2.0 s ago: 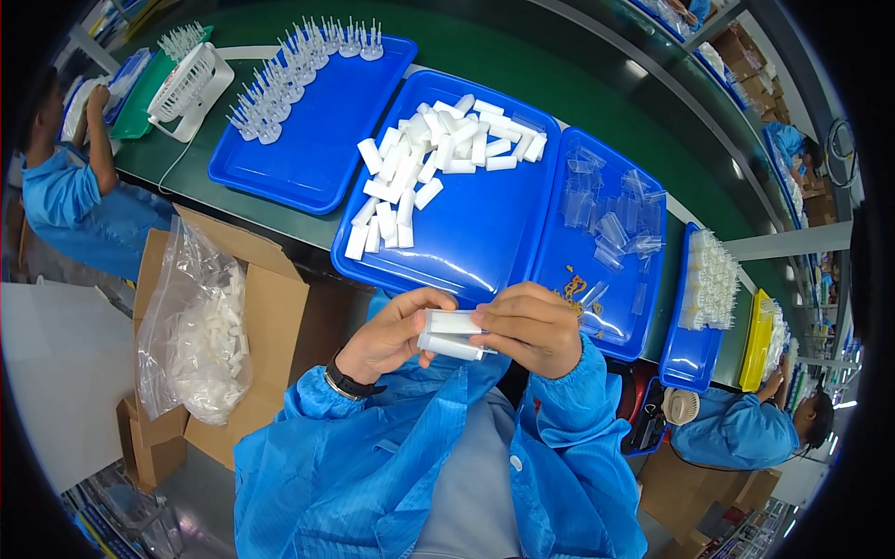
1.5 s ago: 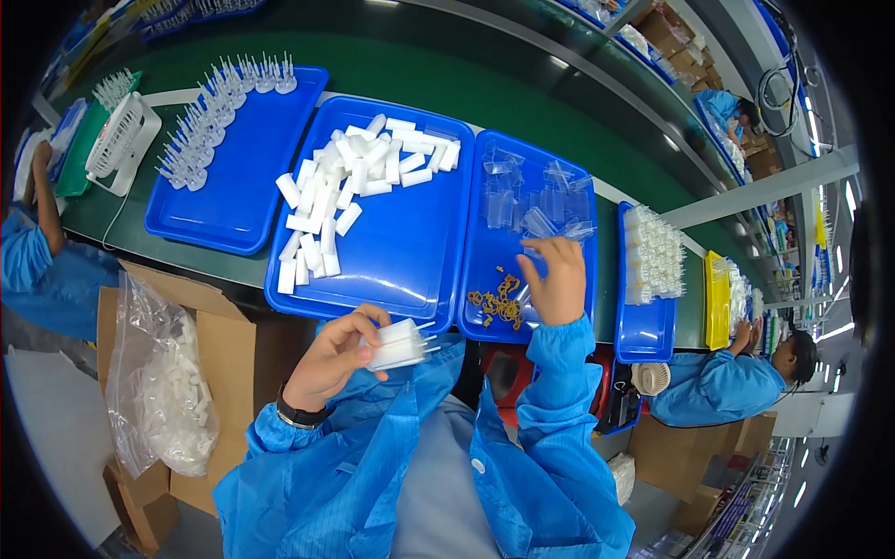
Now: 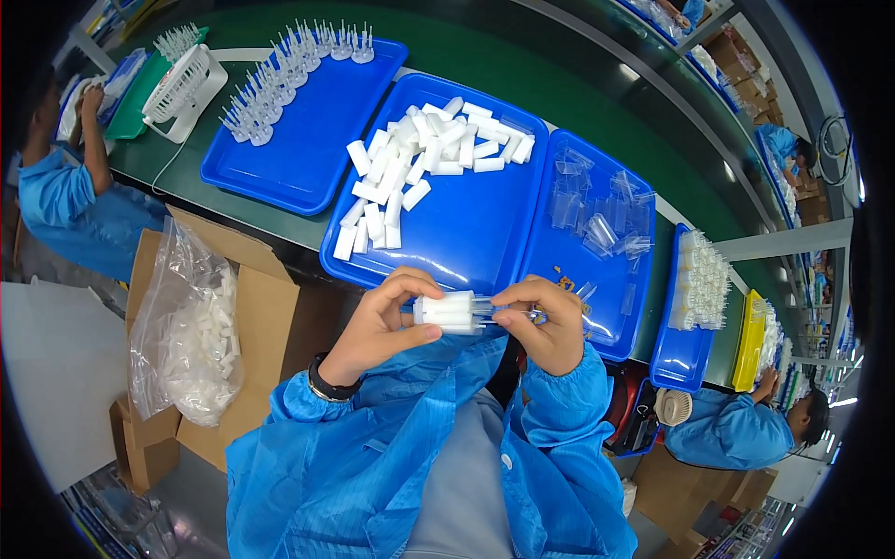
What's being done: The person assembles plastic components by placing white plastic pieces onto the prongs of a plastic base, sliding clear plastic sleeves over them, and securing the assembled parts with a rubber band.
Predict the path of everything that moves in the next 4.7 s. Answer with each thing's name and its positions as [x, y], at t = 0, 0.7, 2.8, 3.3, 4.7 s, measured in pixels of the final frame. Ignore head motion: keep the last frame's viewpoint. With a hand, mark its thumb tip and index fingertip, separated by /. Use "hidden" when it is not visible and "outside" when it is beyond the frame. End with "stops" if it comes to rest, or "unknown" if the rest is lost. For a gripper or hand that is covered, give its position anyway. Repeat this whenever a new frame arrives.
clear plastic sleeve: [492, 307] [494, 313] [451, 307] hidden hidden
left hand: [438, 332]/[440, 297] [454, 333]/[455, 306] [406, 295]/[434, 290] [429, 325]/[432, 292] [426, 324]/[432, 293]
right hand: [492, 319]/[497, 302] [490, 331]/[493, 295] [471, 331]/[476, 304] [608, 249]/[615, 236] [592, 267]/[598, 243]

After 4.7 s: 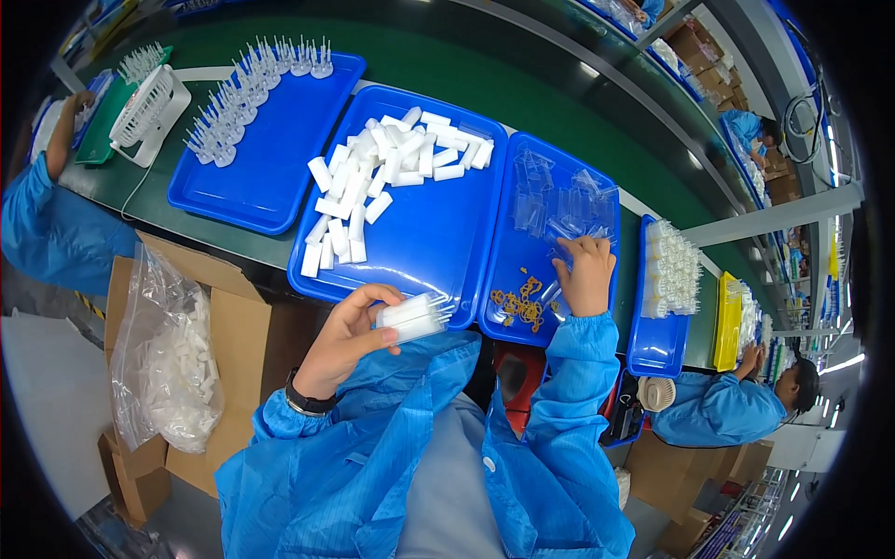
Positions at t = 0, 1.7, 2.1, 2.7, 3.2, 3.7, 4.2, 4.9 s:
left hand: [397, 335]/[400, 304] [409, 341]/[407, 308] [407, 341]/[407, 305] [405, 341]/[405, 304] [406, 339]/[403, 304] [429, 340]/[428, 311] [426, 345]/[422, 319] [421, 338]/[419, 315]
right hand: [559, 265]/[564, 241] [450, 322]/[460, 285] [465, 319]/[470, 293] [479, 312]/[493, 299] [483, 315]/[493, 296] [448, 331]/[460, 306] [448, 342]/[452, 295] [461, 329]/[463, 296]

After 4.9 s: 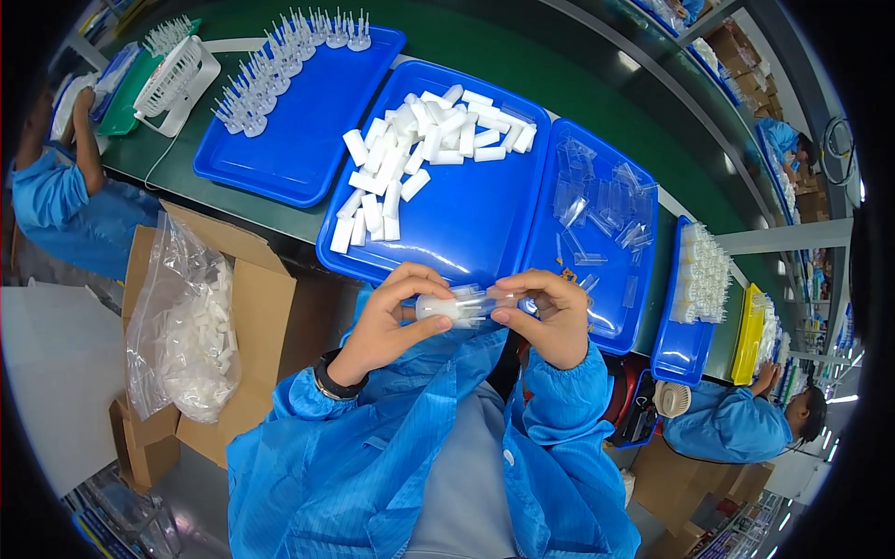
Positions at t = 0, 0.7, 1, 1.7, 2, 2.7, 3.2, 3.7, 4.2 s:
pronged base assembled with white pieces: [443, 309] [443, 302] [443, 304] [444, 325] [446, 318] [405, 301] [489, 279] [463, 285] [455, 309]
clear plastic sleeve: [502, 300] [486, 304] [496, 303] [448, 312] hidden hidden hidden hidden hidden
tangled yellow rubber bands: hidden hidden hidden hidden hidden [556, 288] [540, 287] [520, 289] [523, 292]
left hand: [451, 323]/[451, 299] [453, 315]/[449, 304] [441, 306]/[444, 284] [401, 294]/[439, 297] [421, 321]/[440, 294] [438, 328]/[435, 295] [520, 302]/[514, 274] [499, 303]/[490, 275] [482, 312]/[479, 289]
right hand: [494, 317]/[499, 283] [495, 316]/[506, 287] [499, 322]/[509, 290] [475, 328]/[472, 304] [506, 311]/[497, 285] [568, 286]/[570, 275] [554, 286]/[559, 284] [551, 273]/[543, 273] [572, 270]/[554, 284]

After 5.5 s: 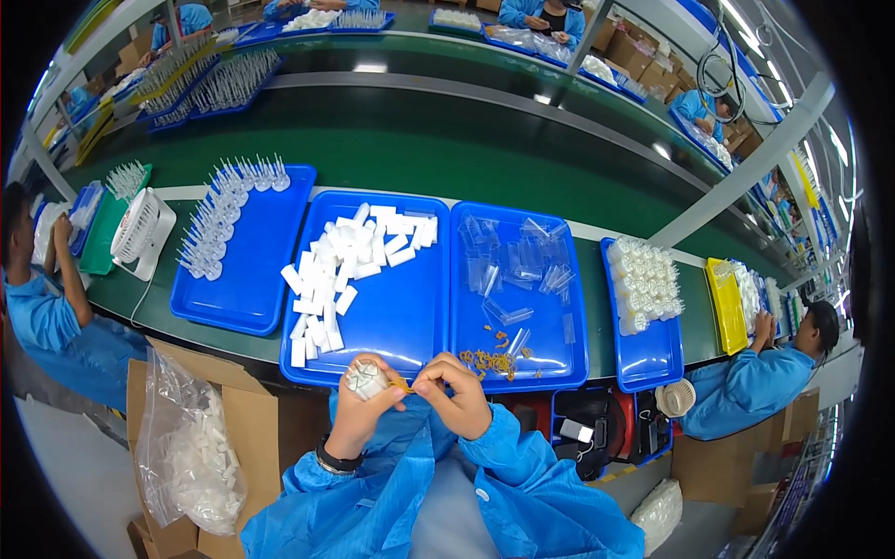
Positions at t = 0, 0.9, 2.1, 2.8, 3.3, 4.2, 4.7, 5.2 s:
pronged base assembled with white pieces: [366, 380] [368, 387] [395, 392] [388, 391] [405, 384] [391, 392] [405, 392] [416, 404]
tangled yellow rubber bands: [406, 390] [400, 374] [435, 370] [467, 328] stops
yellow rubber band: hidden hidden hidden [503, 336] [450, 376] [434, 415] [439, 390] [416, 405]
left hand: [402, 388]/[384, 364] [400, 383]/[386, 365] [428, 399]/[416, 378] [420, 400]/[407, 384] [438, 393]/[426, 373] [427, 403]/[416, 383] [430, 400]/[418, 366] [434, 414]/[391, 340]
right hand: [418, 385]/[420, 386] [420, 392]/[425, 370] [440, 383]/[442, 381] [516, 345]/[514, 336] [463, 385]/[464, 378] [452, 420]/[437, 424] [435, 414]/[416, 372] [415, 431]/[402, 396]

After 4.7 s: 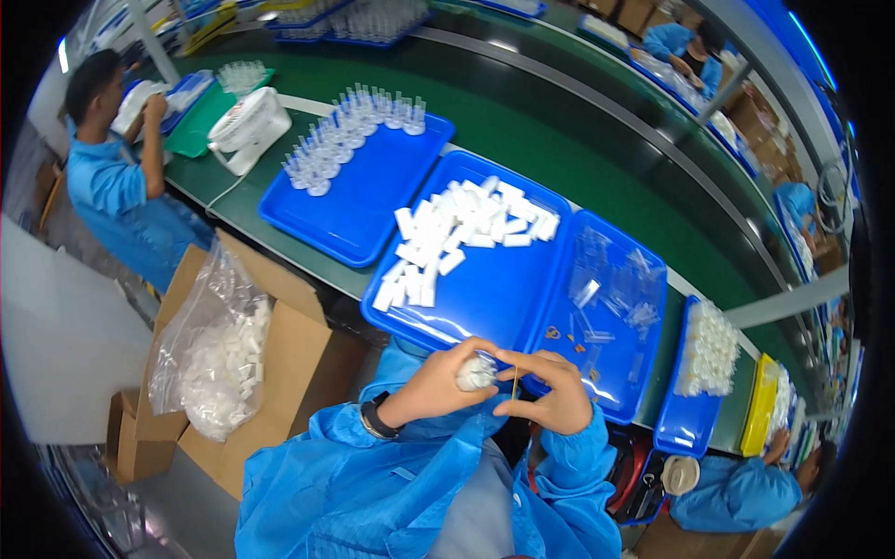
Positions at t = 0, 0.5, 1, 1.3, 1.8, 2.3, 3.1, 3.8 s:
pronged base assembled with white pieces: [475, 373] [482, 388] [460, 366] [445, 355] [468, 387] [477, 387] [700, 414] [690, 402]
yellow rubber band: [515, 383] [485, 390] [487, 381] [487, 366] [494, 392] [476, 386] hidden hidden
left hand: [496, 389]/[498, 352] [492, 404]/[482, 319] [488, 391]/[494, 336] [455, 350]/[474, 336] [474, 408]/[489, 330] [472, 393]/[478, 323] [486, 407]/[489, 329] [489, 411]/[495, 343]
right hand: [501, 405]/[500, 359] [472, 414]/[474, 376] [486, 393]/[500, 380] [554, 383]/[534, 386] [490, 409]/[476, 366] [469, 396]/[472, 369] [696, 401]/[713, 401] [679, 405]/[703, 398]

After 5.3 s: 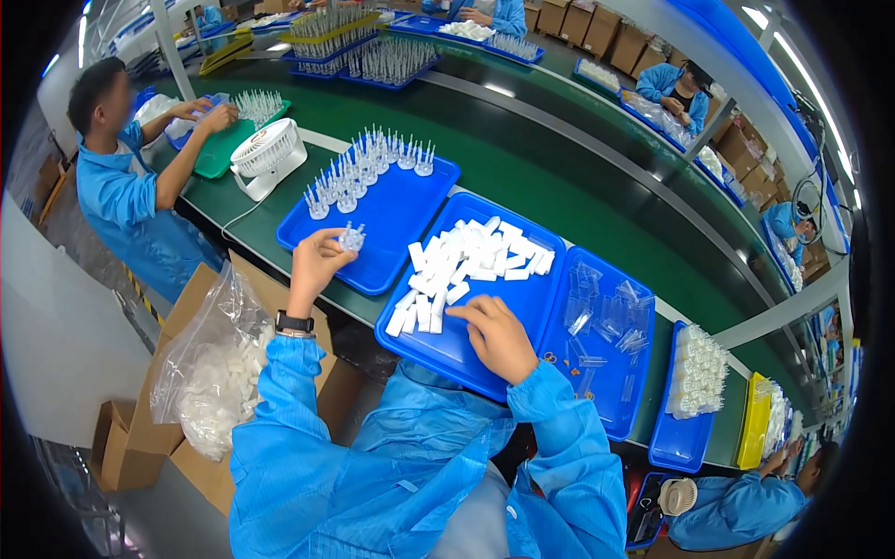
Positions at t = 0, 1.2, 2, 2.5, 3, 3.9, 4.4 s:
clear pronged plastic base: [351, 239] [444, 352] [460, 370] [454, 367] [456, 373] [450, 376] [440, 361]
white plastic piece: [436, 323] [528, 360] [507, 381] [503, 373] [500, 385] [459, 382] [449, 371]
left hand: [351, 255]/[342, 233] [433, 362]/[434, 330] [452, 384]/[456, 350] [448, 378]/[451, 345] [449, 385]/[453, 354] [439, 381]/[445, 356] [430, 373]/[430, 350]
right hand: [473, 328]/[455, 313] [522, 366]/[522, 349] [504, 383]/[511, 374] [514, 379]/[520, 358] [510, 396]/[518, 382] [486, 331]/[482, 309] [481, 324]/[482, 306]

